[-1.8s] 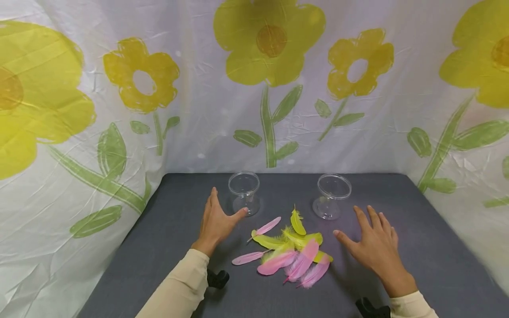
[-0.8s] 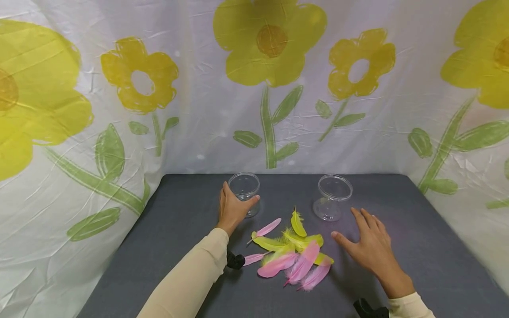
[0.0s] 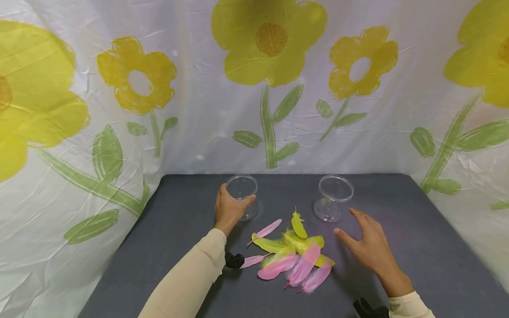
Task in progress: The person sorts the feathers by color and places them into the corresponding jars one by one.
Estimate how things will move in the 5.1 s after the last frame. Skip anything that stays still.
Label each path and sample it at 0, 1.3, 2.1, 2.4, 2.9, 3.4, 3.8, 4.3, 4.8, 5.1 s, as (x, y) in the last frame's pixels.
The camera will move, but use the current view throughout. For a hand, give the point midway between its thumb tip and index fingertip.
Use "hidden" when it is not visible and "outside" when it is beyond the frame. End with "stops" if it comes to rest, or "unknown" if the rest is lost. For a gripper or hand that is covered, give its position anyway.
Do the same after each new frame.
clear plastic jar: (243, 197) (227, 221) stops
broad pink feather: (305, 266) (305, 266) (305, 266) (305, 266) (314, 250) (304, 223) (280, 201) (253, 191) (233, 207) (231, 214)
left hand: (235, 188) (218, 213) stops
right hand: (338, 219) (320, 231) (311, 243) (312, 243) (318, 227) (309, 200) (290, 180) (264, 173) (242, 189) (236, 198)

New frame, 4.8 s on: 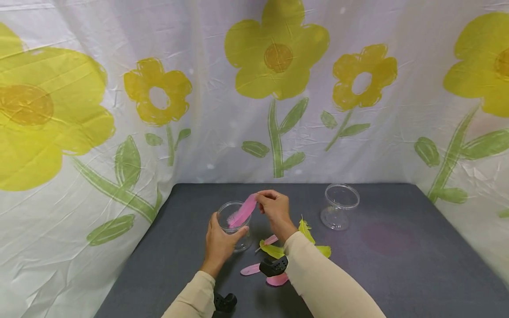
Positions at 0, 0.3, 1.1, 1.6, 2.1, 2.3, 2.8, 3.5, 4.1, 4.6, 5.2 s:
broad pink feather: (243, 212) (240, 219) (245, 222) stops
small slim pink feather: (270, 240) (270, 240) (270, 240) (270, 240) (270, 240) (270, 240) (270, 240) (276, 239) (276, 236) (280, 222) (273, 202)
right hand: (251, 195) (245, 204) (249, 196) (278, 182) (289, 193) (289, 200) (285, 214) (283, 224) (283, 219) (284, 203) (273, 180)

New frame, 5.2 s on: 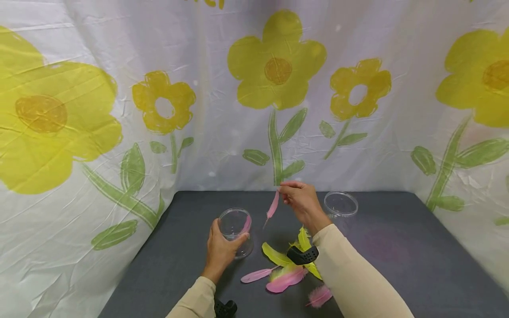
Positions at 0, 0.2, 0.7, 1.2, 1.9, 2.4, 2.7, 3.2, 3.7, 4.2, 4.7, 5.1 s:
small slim pink feather: (273, 206) (268, 204) (245, 207) (244, 226) (246, 226) hidden hidden hidden hidden hidden hidden hidden
right hand: (273, 186) (264, 183) (244, 186) (241, 210) (246, 207) (270, 195) (291, 197) (326, 213) (333, 245) (333, 264) (329, 271) (331, 271)

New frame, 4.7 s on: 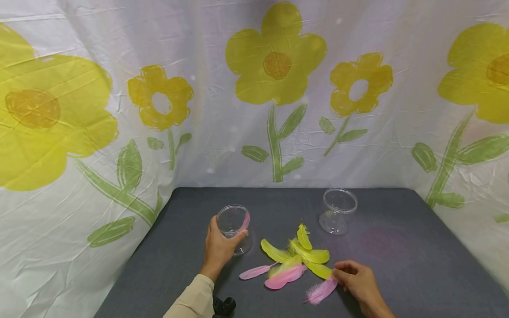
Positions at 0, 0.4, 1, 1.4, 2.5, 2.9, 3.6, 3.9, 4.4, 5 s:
fluffy pink feather: (323, 290) (323, 291) (322, 266) (301, 232) (240, 212) (238, 225) (242, 228) (242, 225) stops
right hand: (328, 268) (330, 268) (328, 245) (310, 212) (246, 196) (239, 210) (239, 212) (244, 207) (268, 192) (298, 203)

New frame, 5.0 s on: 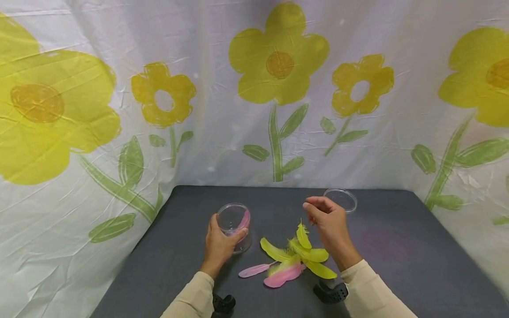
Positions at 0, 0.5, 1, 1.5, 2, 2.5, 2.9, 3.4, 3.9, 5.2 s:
long curved pink feather: (283, 276) (283, 276) (283, 276) (283, 276) (283, 276) (283, 276) (283, 276) (283, 275) (282, 267) (251, 213)
right hand: (299, 203) (300, 230) (300, 249) (303, 257) (302, 258) (299, 260) (297, 260) (295, 264) (297, 258) (269, 202)

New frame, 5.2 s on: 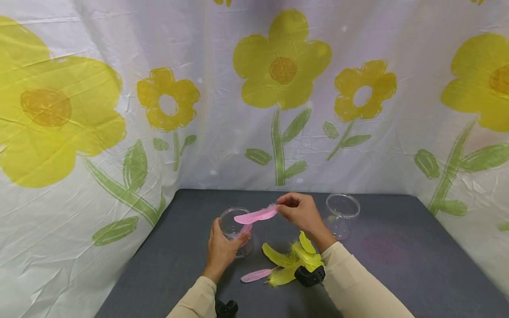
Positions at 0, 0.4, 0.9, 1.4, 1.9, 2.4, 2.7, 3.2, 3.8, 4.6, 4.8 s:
long curved pink feather: (254, 216) (244, 218) (238, 228) (240, 234) (243, 230) stops
narrow pale pink feather: (256, 276) (256, 276) (256, 276) (256, 276) (256, 276) (256, 276) (256, 276) (256, 276) (256, 277) (256, 267) (257, 261)
right hand: (272, 206) (258, 206) (245, 214) (241, 220) (245, 218) (269, 218) (274, 239) (277, 257) (275, 262) (276, 252) (277, 247)

